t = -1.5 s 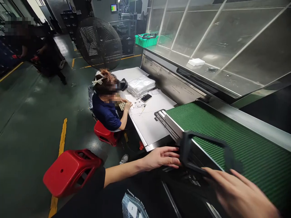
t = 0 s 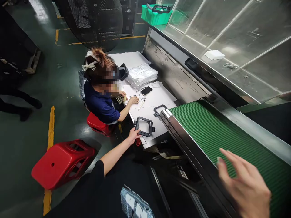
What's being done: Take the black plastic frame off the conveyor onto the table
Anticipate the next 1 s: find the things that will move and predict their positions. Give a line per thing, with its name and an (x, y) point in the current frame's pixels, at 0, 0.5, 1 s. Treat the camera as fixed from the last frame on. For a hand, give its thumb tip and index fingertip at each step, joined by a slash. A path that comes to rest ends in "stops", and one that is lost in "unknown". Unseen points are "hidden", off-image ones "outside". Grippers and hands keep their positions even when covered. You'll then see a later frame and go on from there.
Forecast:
right hand: (217, 158)/(220, 147) (234, 161)/(232, 156) (235, 162)/(228, 159)

